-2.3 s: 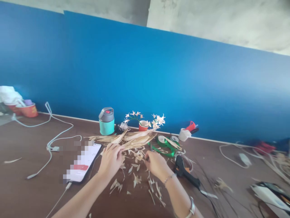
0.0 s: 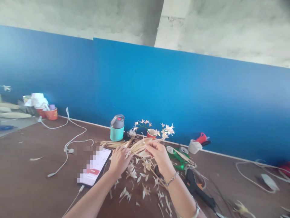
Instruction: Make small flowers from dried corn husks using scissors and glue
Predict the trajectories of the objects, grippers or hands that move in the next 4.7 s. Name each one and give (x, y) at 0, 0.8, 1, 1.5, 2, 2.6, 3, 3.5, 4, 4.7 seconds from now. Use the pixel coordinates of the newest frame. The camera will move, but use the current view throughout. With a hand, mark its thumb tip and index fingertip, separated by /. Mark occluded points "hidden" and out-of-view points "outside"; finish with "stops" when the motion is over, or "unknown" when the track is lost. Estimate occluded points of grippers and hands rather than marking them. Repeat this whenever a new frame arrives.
thin corn husk strip: (144, 142) (156, 149) (155, 149) (148, 147) (148, 145) (147, 146) (146, 147) (148, 149) (152, 156) (154, 152)
left hand: (130, 154)/(131, 152) (155, 151)/(158, 153) (155, 152)/(158, 155) (153, 150)/(150, 155) (152, 148)/(152, 152) (154, 150)/(154, 151) (151, 149)/(146, 156) (148, 145)/(148, 147) (150, 164)/(150, 166) (153, 155)/(156, 156)
right hand: (146, 145)/(146, 149) (153, 154)/(152, 158) (151, 154)/(151, 159) (148, 155)/(151, 160) (150, 155)/(149, 162) (151, 154)/(152, 160) (150, 158)/(151, 161) (157, 154)/(156, 158) (156, 158)/(154, 160) (156, 153)/(155, 153)

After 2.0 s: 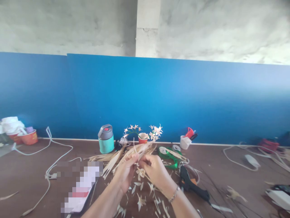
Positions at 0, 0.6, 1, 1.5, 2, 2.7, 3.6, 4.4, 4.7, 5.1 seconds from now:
thin corn husk strip: (136, 151) (136, 152) (135, 154) (137, 155) (142, 162) (142, 157) (140, 157) (140, 158) (140, 160) (141, 161)
left hand: (140, 154)/(141, 157) (142, 155)/(144, 156) (140, 155)/(136, 163) (136, 151)/(138, 152) (141, 171)/(141, 172) (141, 161)/(144, 161) (140, 158)/(140, 158) (139, 160)/(140, 162) (138, 163)/(139, 165) (138, 161)/(138, 168)
right hand: (139, 161)/(140, 168) (140, 160)/(142, 166) (140, 164)/(141, 168) (147, 158)/(146, 163) (145, 163)/(143, 166) (144, 158)/(144, 157) (145, 161)/(144, 164) (144, 163)/(136, 159) (146, 163)/(140, 161) (145, 165)/(141, 164)

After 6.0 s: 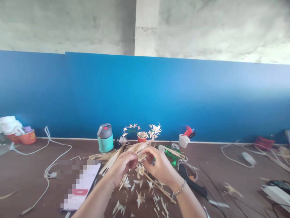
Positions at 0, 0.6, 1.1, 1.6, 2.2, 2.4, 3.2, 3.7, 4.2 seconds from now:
left hand: (136, 155)/(134, 163) (134, 155)/(135, 161) (139, 161)/(146, 153) (140, 159)/(141, 161) stops
right hand: (146, 161)/(143, 157) (150, 155)/(147, 158) (148, 156)/(145, 161) (147, 158)/(143, 160) (150, 155)/(148, 159) (151, 156)/(147, 158) (148, 158)/(146, 162) (146, 158)/(147, 163) (147, 156)/(148, 163)

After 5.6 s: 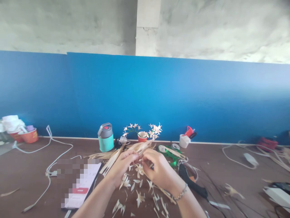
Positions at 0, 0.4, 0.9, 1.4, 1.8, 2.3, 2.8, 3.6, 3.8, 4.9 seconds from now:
left hand: (138, 156)/(140, 160) (138, 154)/(139, 156) (143, 157)/(145, 157) (134, 153)/(136, 154) (135, 154)/(138, 155) (139, 156)/(143, 156) (139, 155)/(142, 155) (139, 155)/(140, 156) (139, 156)/(141, 157) (139, 156)/(137, 160)
right hand: (146, 163)/(144, 167) (143, 155)/(143, 161) (143, 153)/(144, 161) (143, 157)/(143, 152) (147, 155)/(144, 151) (147, 157)/(142, 155) (145, 157)/(142, 157) (142, 153)/(142, 158) (142, 153)/(141, 158) (145, 162)/(137, 157)

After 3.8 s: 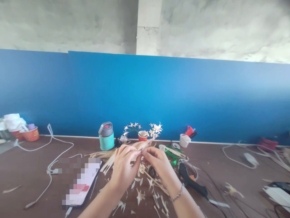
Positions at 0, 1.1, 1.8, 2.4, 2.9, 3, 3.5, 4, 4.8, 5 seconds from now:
left hand: (139, 155)/(141, 155) (139, 154)/(138, 159) (134, 152)/(132, 158) (134, 152)/(132, 157) (135, 152)/(133, 158) (135, 152)/(132, 158) (132, 149)/(134, 150) (139, 155)/(143, 151) (139, 155)/(141, 156) (140, 155)/(142, 157)
right hand: (142, 151)/(142, 157) (146, 160)/(138, 155) (147, 158)/(142, 156) (145, 156)/(139, 155) (144, 155)/(140, 156) (144, 156)/(140, 157) (147, 153)/(144, 154) (145, 155)/(142, 154) (148, 156)/(144, 158) (148, 155)/(144, 157)

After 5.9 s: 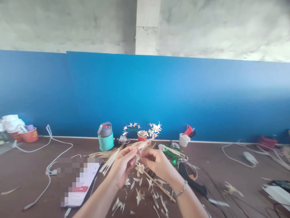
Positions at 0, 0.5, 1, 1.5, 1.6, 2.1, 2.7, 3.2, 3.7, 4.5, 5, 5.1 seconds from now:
thin corn husk strip: (138, 155) (140, 154) (143, 157) (143, 158) (143, 158) (144, 159) (144, 158) (143, 157) (139, 164) (131, 169) (133, 172) (133, 173)
left hand: (139, 149)/(139, 154) (143, 155)/(142, 159) (145, 159)/(145, 162) (147, 158)/(145, 165) (147, 160)/(144, 166) (147, 160)/(144, 165) (147, 158)/(144, 165) (149, 161)/(142, 163) (140, 165)/(139, 172) (133, 170)/(130, 176) (135, 172)/(133, 179) (135, 173)/(133, 179)
right hand: (142, 157)/(141, 161) (143, 154)/(137, 153) (146, 154)/(144, 159) (145, 157)/(143, 162) (144, 157)/(143, 163) (144, 155)/(145, 161) (144, 152)/(147, 159) (143, 152)/(147, 158) (152, 157)/(151, 161) (163, 178)/(157, 177) (164, 193)/(156, 193) (165, 194)/(159, 194)

